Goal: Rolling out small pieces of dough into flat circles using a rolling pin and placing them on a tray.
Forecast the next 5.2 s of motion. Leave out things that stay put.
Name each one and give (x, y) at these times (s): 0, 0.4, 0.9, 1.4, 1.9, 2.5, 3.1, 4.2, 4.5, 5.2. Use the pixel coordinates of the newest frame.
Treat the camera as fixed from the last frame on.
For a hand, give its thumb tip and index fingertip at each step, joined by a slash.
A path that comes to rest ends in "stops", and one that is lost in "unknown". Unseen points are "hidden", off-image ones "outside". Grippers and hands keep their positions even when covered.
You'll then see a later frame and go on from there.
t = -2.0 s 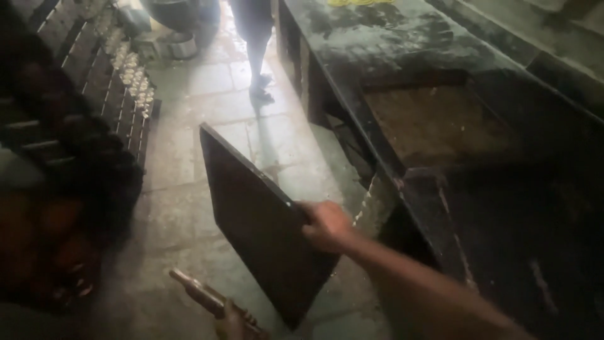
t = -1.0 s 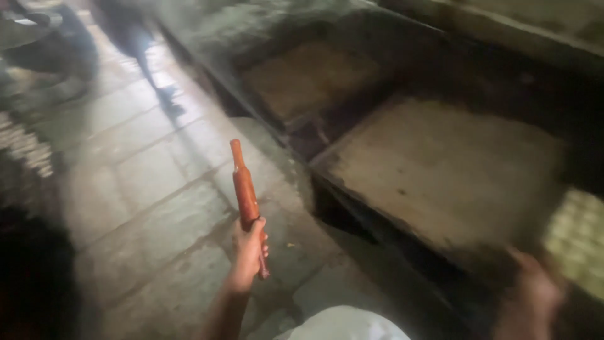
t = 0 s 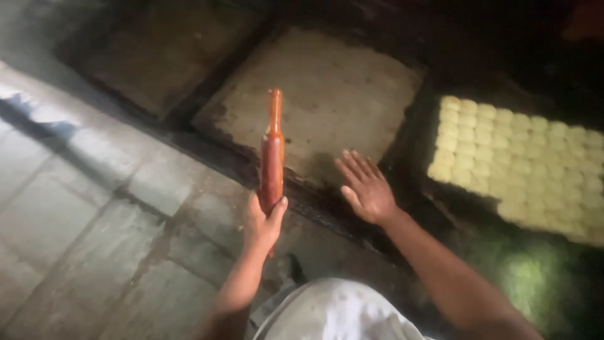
wooden rolling pin: (273, 173) (297, 165) (301, 170) (307, 158) (459, 218) (474, 259) (405, 261) (281, 158) (291, 156) (366, 188)
pale yellow dough piece: (439, 172) (439, 172) (443, 174) (505, 279) (511, 280) (516, 279) (489, 278) (354, 197) stops
left hand: (284, 199)/(267, 190) (294, 187)/(278, 170) (290, 193)/(284, 174) (301, 180)/(294, 160) (429, 226)/(438, 200) (466, 262)/(474, 233) (369, 261)/(388, 234) (269, 175)/(257, 155) (279, 174)/(267, 156) (347, 206)/(339, 179)
right hand: (346, 188)/(342, 159) (418, 238)/(414, 226) (452, 183)/(445, 173) (536, 299)/(536, 288) (498, 299)/(509, 275) (563, 296)/(566, 290) (497, 282)/(507, 274) (377, 165)/(375, 153) (419, 187)/(417, 184) (514, 227)/(515, 209)

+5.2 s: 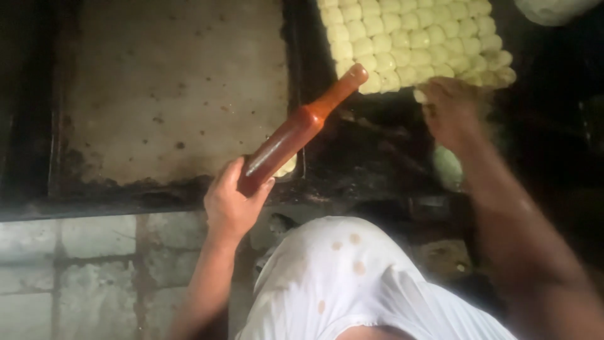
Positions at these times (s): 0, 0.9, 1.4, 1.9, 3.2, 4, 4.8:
wooden rolling pin: (278, 151) (391, 151) (389, 164) (349, 205) (156, 169) (250, 154) (336, 144)
pale yellow dough piece: (423, 94) (430, 163) (430, 163) (415, 164) (274, 123) stops
pale yellow dough piece: hidden (444, 93) (444, 93) (444, 93) (444, 93) (445, 95) (526, 109)
left hand: (270, 181)/(246, 158) (365, 175)/(361, 142) (383, 178)/(378, 141) (317, 221)/(327, 187) (154, 197)/(118, 183) (243, 186)/(212, 169) (326, 172)/(302, 148)
right hand: (431, 109)/(426, 90) (443, 186)/(439, 167) (469, 156)/(469, 148) (425, 168)/(430, 155) (272, 117)/(265, 108) (444, 109)/(451, 88) (523, 113)/(533, 97)

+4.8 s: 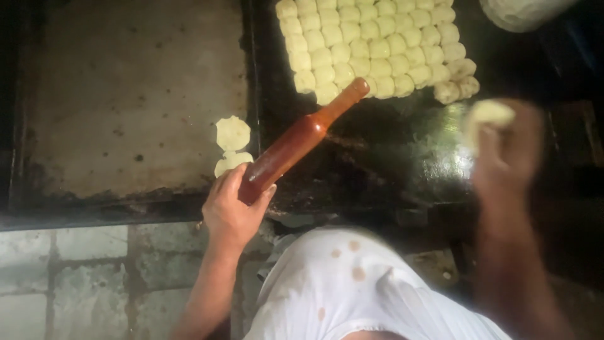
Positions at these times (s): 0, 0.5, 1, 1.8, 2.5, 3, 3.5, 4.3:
wooden rolling pin: (281, 158) (277, 155) (285, 141) (360, 169) (261, 213) (179, 220) (166, 211) (174, 226)
pale yellow dough piece: (498, 114) (449, 147) (380, 173) (392, 165) (387, 184) (211, 98) (214, 99) (229, 99)
pale yellow dough piece: (478, 121) (420, 127) stops
left hand: (272, 186)/(245, 163) (267, 186)/(241, 162) (275, 166)/(251, 140) (349, 182)/(351, 145) (237, 234)/(226, 201) (166, 245)/(143, 217) (153, 234)/(130, 206) (163, 255)/(133, 232)
right hand: (471, 125)/(481, 109) (442, 153)/(460, 127) (367, 208)/(375, 167) (445, 164)/(446, 153) (398, 180)/(395, 172) (234, 119)/(223, 114) (220, 127)/(215, 104) (179, 143)/(171, 117)

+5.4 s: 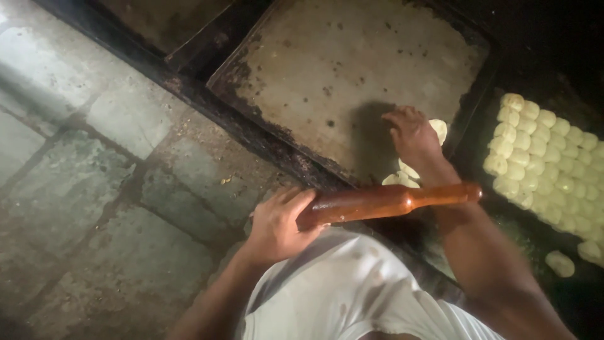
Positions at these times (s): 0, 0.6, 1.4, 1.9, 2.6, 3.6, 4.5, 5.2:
wooden rolling pin: (357, 205) (357, 205) (275, 152) (217, 146) (292, 144) (501, 203) (530, 229) (506, 257)
pale yellow dough piece: (560, 263) (560, 263) (560, 263) (560, 263) (560, 263) (560, 263) (530, 276) (537, 275)
left hand: (321, 222)/(314, 192) (324, 223)/(317, 190) (266, 186)/(241, 164) (216, 182)/(190, 162) (289, 178)/(269, 155) (479, 225)/(476, 192) (489, 236)/(503, 208) (508, 253)/(510, 225)
right hand: (392, 131)/(387, 115) (386, 138)/(388, 126) (333, 159)/(333, 156) (283, 190)/(267, 170) (416, 197)/(415, 180) (596, 311)/outside (497, 297)/(522, 272) (577, 294)/(580, 287)

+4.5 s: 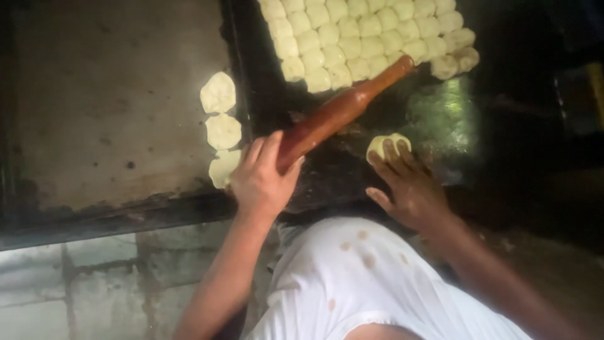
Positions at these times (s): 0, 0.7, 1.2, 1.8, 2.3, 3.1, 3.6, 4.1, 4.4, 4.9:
wooden rolling pin: (319, 127) (358, 148) (320, 203) (173, 223) (132, 219) (182, 196) (267, 155) (347, 151) (345, 151) (288, 214)
pale yellow dough piece: (388, 148) (387, 144) (375, 154) (198, 67) (199, 58) (205, 58) stops
pale yellow dough piece: (318, 82) (318, 82) (318, 82) hidden hidden (303, 81) (358, 157) (374, 158) (374, 158) (350, 160)
left hand: (295, 162)/(274, 134) (347, 149)/(336, 120) (289, 215)/(301, 182) (162, 249)/(130, 225) (127, 248)/(92, 229) (166, 221)/(139, 197) (252, 183)/(231, 155) (323, 165)/(321, 132) (331, 157)/(321, 129) (255, 230)/(260, 195)
right hand: (370, 192)/(373, 153) (444, 126)/(442, 117) (386, 148)/(381, 136) (210, 64)/(204, 60) (197, 43)/(196, 39) (329, 90)/(319, 72) (360, 179)/(369, 142) (427, 135)/(426, 131) (428, 130)/(431, 117) (373, 152)/(369, 136)

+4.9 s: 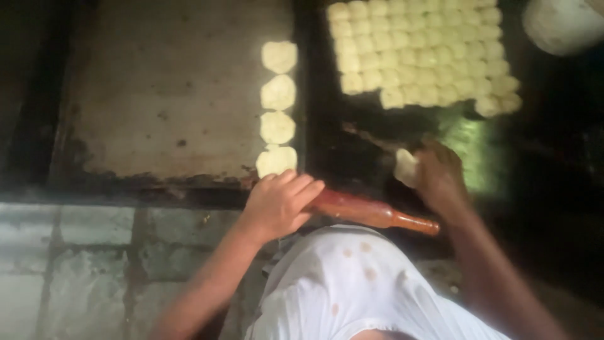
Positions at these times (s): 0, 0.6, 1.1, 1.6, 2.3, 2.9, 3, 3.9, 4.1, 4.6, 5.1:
wooden rolling pin: (344, 207) (215, 198) (191, 187) (257, 159) (379, 146) (392, 165) (388, 173) (221, 199) (206, 206) (203, 186) (252, 167)
pale yellow dough piece: (407, 167) (281, 21) stops
pale yellow dough piece: hidden hidden hidden (420, 104) (433, 166) (433, 166) (433, 166) outside outside stops
pale yellow dough piece: hidden hidden hidden (407, 93) (407, 93) (407, 93) (407, 93) hidden hidden hidden (391, 86)
left hand: (308, 218)/(322, 184) (195, 221)/(175, 191) (173, 214)/(150, 184) (233, 181)/(220, 153) (348, 160)/(349, 128) (379, 172)/(378, 143) (365, 183)/(377, 153) (200, 221)/(184, 190) (189, 228)/(173, 200) (185, 208)/(166, 180) (229, 188)/(211, 159)
right hand: (420, 166)/(419, 151) (301, 29)/(300, 24) (385, 45)/(380, 46) (436, 125)/(439, 104) (426, 200)/(429, 184) (473, 172)/(475, 161) (464, 187)/(463, 180) outside outside outside (379, 99)/(377, 78)

